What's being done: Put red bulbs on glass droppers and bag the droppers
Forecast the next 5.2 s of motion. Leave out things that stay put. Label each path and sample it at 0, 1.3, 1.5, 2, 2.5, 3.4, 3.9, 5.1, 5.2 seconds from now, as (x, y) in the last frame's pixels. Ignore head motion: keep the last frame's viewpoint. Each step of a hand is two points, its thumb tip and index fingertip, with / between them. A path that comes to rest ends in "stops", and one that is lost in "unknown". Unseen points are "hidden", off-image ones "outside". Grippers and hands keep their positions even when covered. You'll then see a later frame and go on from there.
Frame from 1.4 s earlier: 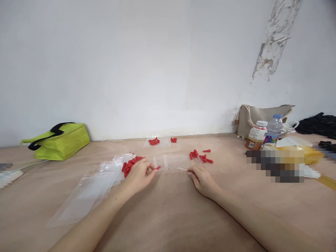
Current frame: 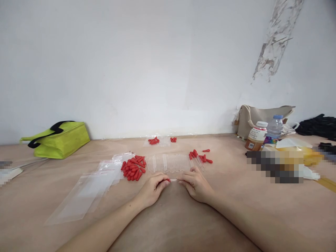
red rubber bulb: (167, 181) (177, 162) (191, 148) (191, 153) stops
clear glass dropper tube: (177, 181) (185, 170) (194, 158) hidden hidden hidden hidden hidden hidden
red rubber bulb: (206, 150) (206, 150) (206, 150) (206, 150) (206, 150) (206, 150) (196, 147) (179, 180) (179, 180)
clear glass dropper tube: hidden hidden hidden hidden hidden (158, 169) (166, 172) (171, 180) (171, 180)
left hand: (168, 181)/(171, 185) (167, 181)/(170, 170) (167, 184)/(171, 179) (167, 185)/(170, 186) (168, 186)/(170, 186) (159, 168)/(162, 171) (162, 175)/(165, 177) (167, 182)/(172, 182) (167, 182)/(173, 183)
right hand: (182, 181)/(177, 181) (188, 170)/(190, 175) (195, 156)/(194, 156) (193, 159)/(193, 161) (191, 162)/(192, 164) (209, 148)/(206, 147) (196, 151)/(194, 148) (178, 181)/(175, 183) (178, 182)/(176, 185)

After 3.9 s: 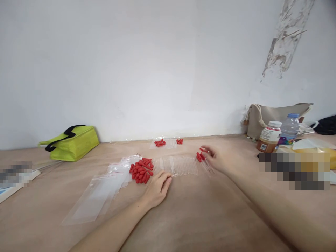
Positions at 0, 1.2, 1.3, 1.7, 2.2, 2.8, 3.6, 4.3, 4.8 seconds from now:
red rubber bulb: (204, 149) (188, 183) (188, 183) (189, 185) (189, 185) (191, 181) (201, 148) hidden hidden
clear glass dropper tube: (174, 175) (179, 183) (179, 183) (180, 185) (180, 186) (180, 183) (206, 159) hidden hidden
left hand: (170, 178)/(173, 180) (176, 185)/(181, 185) (176, 185)/(181, 185) (177, 187)/(181, 185) (178, 186)/(181, 188) (177, 185)/(180, 183) (178, 189)/(181, 188) (170, 177)/(169, 172) (164, 161)/(159, 163)
right hand: (204, 153)/(201, 150) (187, 184)/(184, 186) (187, 185)/(184, 188) (186, 188)/(186, 189) (185, 188)/(185, 189) (187, 185)/(183, 182) (199, 153)/(198, 150) (212, 156)/(216, 162) (213, 152)/(215, 157)

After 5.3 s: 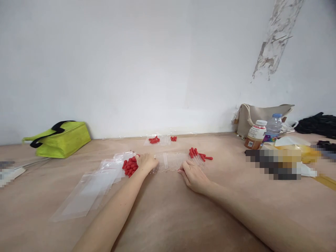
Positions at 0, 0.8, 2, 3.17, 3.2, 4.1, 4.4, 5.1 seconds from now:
red rubber bulb: (182, 169) (179, 174) (180, 179) (177, 182) (177, 182) (195, 147) (194, 150) hidden
clear glass dropper tube: (157, 165) (170, 175) (172, 179) (172, 182) (172, 182) (198, 157) (198, 160) hidden
left hand: (157, 158)/(154, 161) (166, 177)/(170, 176) (167, 181)/(174, 180) (169, 183)/(174, 182) (169, 183)/(175, 182) (165, 176)/(167, 177) (165, 176)/(167, 177) (163, 175)/(161, 177)
right hand: (180, 171)/(181, 174) (181, 176)/(177, 176) (180, 181)/(175, 182) (176, 184)/(172, 186) (176, 184)/(172, 186) (193, 149)/(192, 150) (193, 148)/(196, 147) (204, 153)/(204, 158)

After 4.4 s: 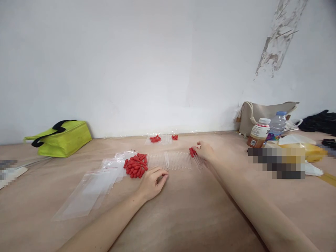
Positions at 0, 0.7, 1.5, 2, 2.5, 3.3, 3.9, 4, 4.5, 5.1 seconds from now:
red rubber bulb: hidden (205, 155) (205, 154) (198, 144) (179, 174) (180, 177) (181, 179) (181, 181) (183, 172) (199, 142)
clear glass dropper tube: hidden hidden (167, 160) (165, 157) (168, 172) (171, 178) (172, 180) (172, 181) (174, 177) (202, 153)
left hand: (167, 175)/(169, 176) (165, 174)/(163, 176) (168, 158)/(164, 159) (167, 156)/(166, 160) (163, 175)/(167, 176) (166, 180)/(171, 179) (168, 181)/(172, 182) (168, 181)/(173, 182) (172, 180)/(175, 179) (172, 182)/(173, 181)
right hand: (195, 147)/(197, 145) (206, 152)/(206, 156) (202, 152)/(206, 159) (199, 145)/(200, 147) (182, 176)/(176, 175) (179, 180)/(175, 180) (179, 182)/(178, 183) (179, 183)/(177, 183) (178, 177)/(177, 172) (198, 145)/(197, 143)

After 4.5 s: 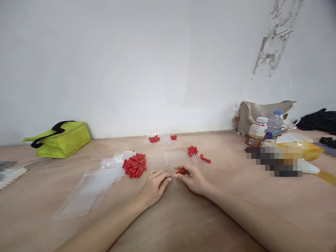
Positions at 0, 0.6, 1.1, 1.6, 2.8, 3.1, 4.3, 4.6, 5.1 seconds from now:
red rubber bulb: (181, 172) (197, 142) (196, 150) (196, 150) hidden hidden hidden hidden hidden
clear glass dropper tube: (172, 176) (200, 152) (200, 160) hidden hidden hidden hidden hidden hidden
red rubber bulb: (202, 157) (202, 157) (202, 157) (203, 158) (183, 168) (179, 170) (182, 176) (182, 178) (182, 179)
clear glass dropper tube: hidden hidden hidden hidden (173, 152) (168, 170) (173, 176) (172, 178) (172, 180)
left hand: (170, 179)/(173, 178) (170, 181)/(171, 180) (169, 182)/(171, 183) (165, 173)/(164, 174) (170, 156)/(169, 157) (162, 172)/(165, 172) (163, 178)/(171, 176) (166, 180)/(172, 178) (169, 181)/(173, 181)
right hand: (176, 176)/(175, 171) (196, 145)/(196, 142) (201, 150)/(203, 150) (201, 152)/(203, 157) (184, 170)/(179, 168) (181, 172)/(177, 173) (181, 179)/(178, 181) (180, 181)/(179, 183) (179, 182)/(177, 183)

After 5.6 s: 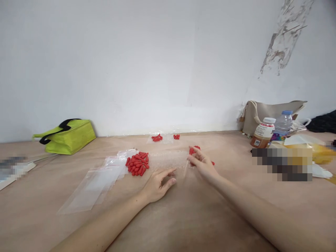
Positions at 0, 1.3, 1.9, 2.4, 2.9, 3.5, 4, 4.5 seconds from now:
red rubber bulb: (192, 150) (203, 151) stops
clear glass dropper tube: (187, 166) (206, 161) stops
red rubber bulb: (213, 163) (213, 163) (209, 161) (191, 169) (185, 178) stops
left hand: (174, 180)/(178, 169) (174, 181)/(177, 179) (173, 181)/(176, 181) (149, 160)/(149, 160) (152, 152)/(150, 152) (154, 152)/(151, 157) (158, 182)/(153, 173) (150, 171)/(150, 168)
right hand: (190, 154)/(191, 147) (214, 166)/(204, 155) (214, 165)/(208, 158) (198, 173)/(189, 166) (185, 183)/(178, 178) stops

